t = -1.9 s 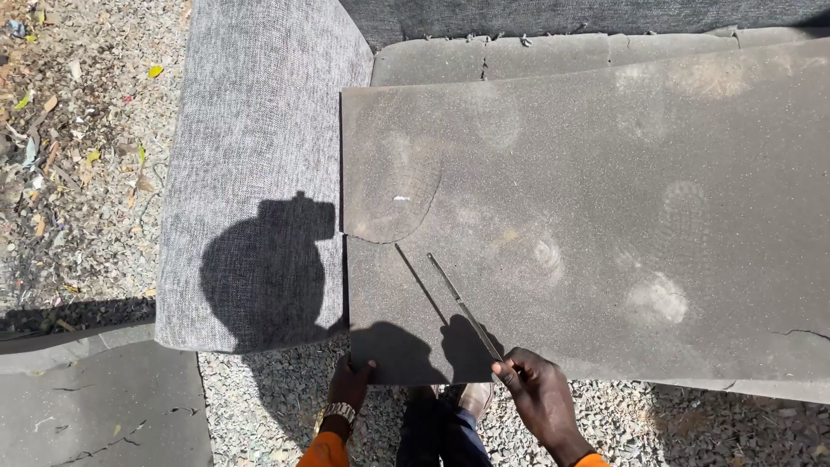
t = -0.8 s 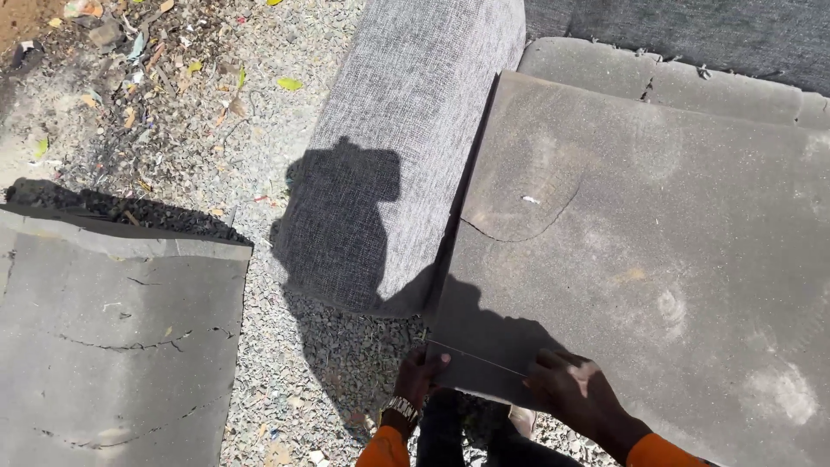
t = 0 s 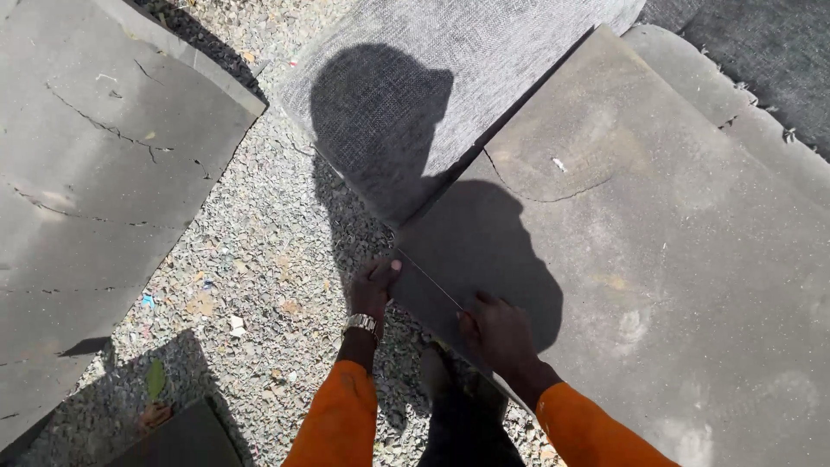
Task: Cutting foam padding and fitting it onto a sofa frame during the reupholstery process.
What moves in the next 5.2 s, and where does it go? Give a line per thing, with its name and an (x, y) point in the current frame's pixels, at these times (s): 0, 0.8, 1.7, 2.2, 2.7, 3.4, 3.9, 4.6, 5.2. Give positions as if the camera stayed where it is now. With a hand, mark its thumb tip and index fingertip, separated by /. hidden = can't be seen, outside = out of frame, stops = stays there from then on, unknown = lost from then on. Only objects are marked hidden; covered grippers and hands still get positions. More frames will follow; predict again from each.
long thin cutting blade: (438, 287) (429, 269) (409, 256) (442, 284) (432, 278) (458, 299) (493, 319) (543, 365) (585, 396)
left hand: (404, 263)/(390, 264) (406, 267)/(397, 253) (411, 254)/(403, 257) (408, 254)/(403, 259) (411, 257)/(403, 255) (409, 255)/(401, 259) (462, 317)/(444, 298) (467, 328)/(447, 309) (470, 329)/(444, 316)
right hand: (457, 310)/(473, 327) (459, 299)/(471, 304) (427, 267)/(441, 280) (485, 320)/(502, 333) (475, 310)/(483, 324) (489, 320)/(499, 331) (511, 334)/(527, 344) (572, 396)/(590, 407) (607, 425)/(620, 435)

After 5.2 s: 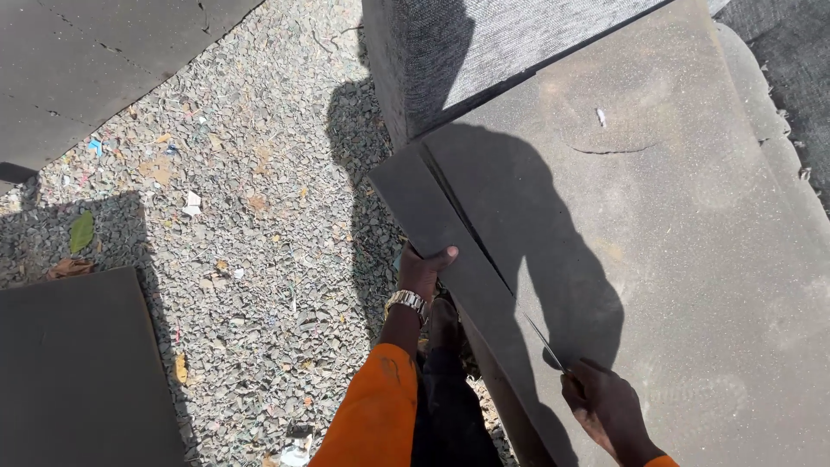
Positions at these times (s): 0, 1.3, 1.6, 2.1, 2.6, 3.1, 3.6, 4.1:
long thin cutting blade: (547, 346) (540, 335) (581, 415) (549, 361) (566, 394) outside (589, 431) outside
shorter grey foam strip: (454, 253) (508, 344) (522, 363) (519, 359) (511, 365) (531, 390) (577, 464) (575, 462)
left hand: (465, 245)/(434, 234) (534, 352)/(499, 337) (528, 356)/(495, 341) (530, 357)/(497, 342) (521, 354)/(485, 334) (535, 376)/(498, 353) (596, 456)/(552, 428) outside/(544, 424)
right hand: (560, 377)/(569, 389) (550, 346)/(561, 363) (597, 438)/(603, 452) (558, 369)/(572, 387) (584, 418)/(589, 427) outside (600, 446)/(612, 462) outside

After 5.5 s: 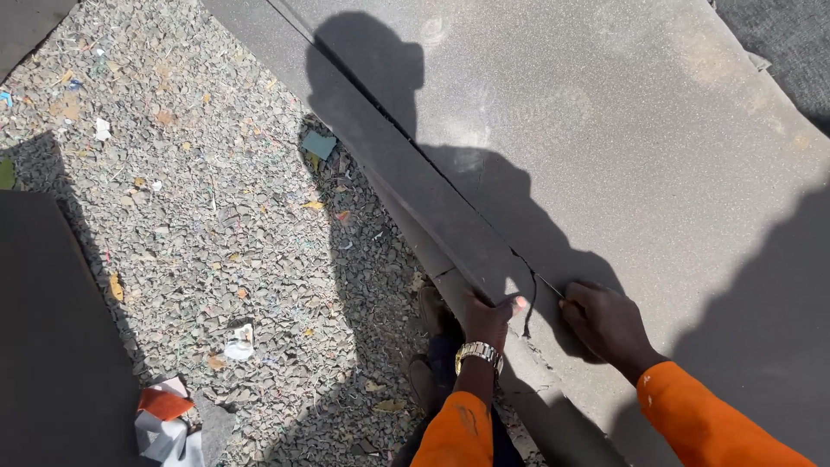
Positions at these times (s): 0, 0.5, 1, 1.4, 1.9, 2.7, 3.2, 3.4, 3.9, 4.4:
long thin cutting blade: (551, 287) (541, 280) (576, 323) (602, 353) (589, 335) (654, 410) (693, 453) outside outside outside
shorter grey foam strip: (376, 149) (378, 147) (316, 248) stops
longer grey foam strip: hidden hidden hidden hidden hidden (634, 447) (639, 451) (653, 464) outside outside
left hand: (527, 297)/(491, 287) (553, 314)/(502, 297) (536, 311)/(499, 296) (532, 315)/(500, 298) (560, 332)/(516, 319) (604, 387)/(564, 368) (593, 389)/(559, 370) (601, 399)/(565, 373) (658, 454)/(607, 417) (658, 460)/(607, 413)
right hand: (563, 304)/(572, 314) (553, 299)/(562, 311) (590, 335)/(598, 346) (622, 369)/(631, 386) (604, 352)/(617, 367) (670, 426)/(681, 444) outside outside outside outside

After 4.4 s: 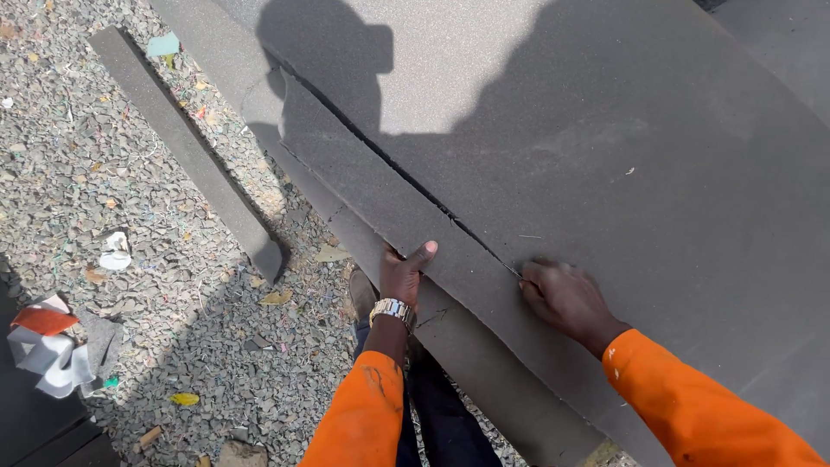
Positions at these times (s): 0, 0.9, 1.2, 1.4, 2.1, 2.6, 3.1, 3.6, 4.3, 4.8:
long thin cutting blade: (514, 271) (635, 384) (589, 345) (626, 385) (680, 427) (683, 429) (702, 450) outside outside outside
longer grey foam strip: (460, 266) (470, 273) (468, 275) (465, 280) (510, 309) (519, 320) (529, 331) (522, 333) (487, 361) (509, 362)
left hand: (435, 245)/(410, 225) (524, 339)/(500, 326) (517, 338)/(493, 313) (510, 336)/(487, 312) (596, 397)/(557, 379) (611, 416)/(557, 383) (637, 426)/(577, 383) (632, 436)/(583, 397) (598, 443)/(577, 417) outside
right hand: (533, 289)/(546, 300) (666, 414)/(675, 422) (601, 360)/(610, 368) (649, 408)/(659, 420) (705, 452)/(713, 460) (702, 453)/(705, 455) outside outside outside outside

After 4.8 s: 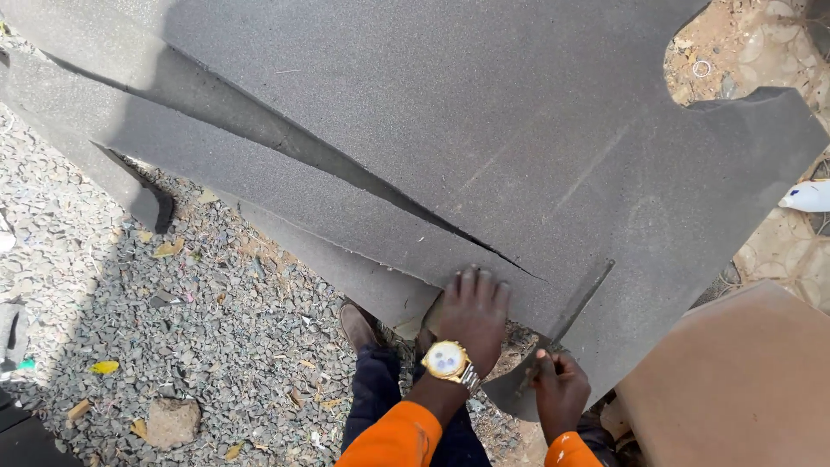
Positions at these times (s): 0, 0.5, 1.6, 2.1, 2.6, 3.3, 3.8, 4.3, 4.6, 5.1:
long thin cutting blade: (571, 318) (556, 322) (512, 370) (489, 388) (528, 377) (568, 355) (586, 366) (601, 377) (588, 378) (613, 421)
longer grey foam strip: (311, 208) (315, 214) (307, 216) (295, 226) (293, 274) (294, 275) (301, 286) (303, 290) (322, 302) (323, 307)
left hand: (490, 323)/(498, 291) (499, 298)/(522, 268) (502, 326)/(516, 287) (477, 338)/(486, 318) (481, 343)/(471, 317) (470, 347)/(479, 318) (463, 352)/(487, 302) (456, 356)/(484, 302) (458, 361)/(487, 306) (580, 372)/(521, 342)
right hand: (544, 350)/(537, 370) (525, 356)/(518, 379) (483, 378)/(474, 394) (460, 401)/(462, 416) (558, 437)/(550, 426) (605, 384)/(610, 390) (619, 391)/(622, 395) (635, 404)/(639, 407) (610, 403)/(610, 399) (613, 433)/(616, 447)

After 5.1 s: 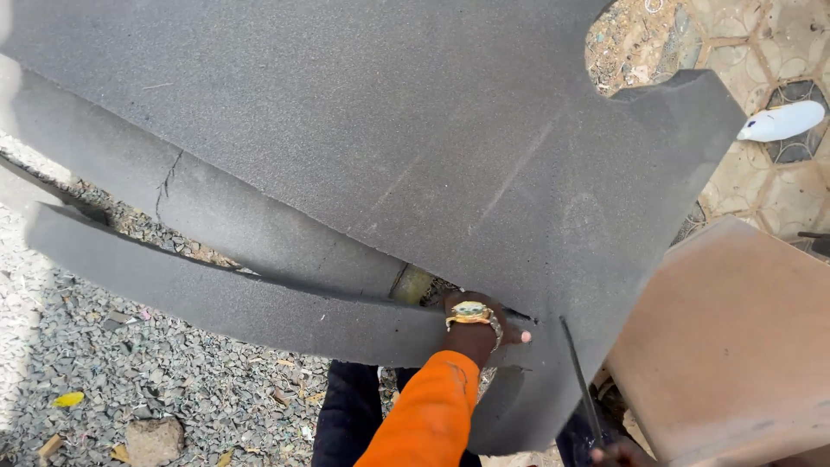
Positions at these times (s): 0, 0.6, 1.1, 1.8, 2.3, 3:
long thin cutting blade: (581, 383) (556, 352) (517, 390) (467, 412) (582, 347) (558, 285)
longer grey foam strip: (266, 314) (303, 325) (324, 319) (394, 319) (229, 319) (70, 198)
left hand: (540, 342)/(484, 316) (542, 348)/(503, 339) (541, 342)/(516, 330) (608, 315)/(563, 294) (439, 236)/(406, 240) (277, 308)/(271, 247)
right hand: (581, 395)/(585, 407) (528, 383)/(518, 399) (510, 389)/(503, 410) (464, 403)/(466, 421) (546, 370)/(547, 358) (530, 335)/(528, 326)

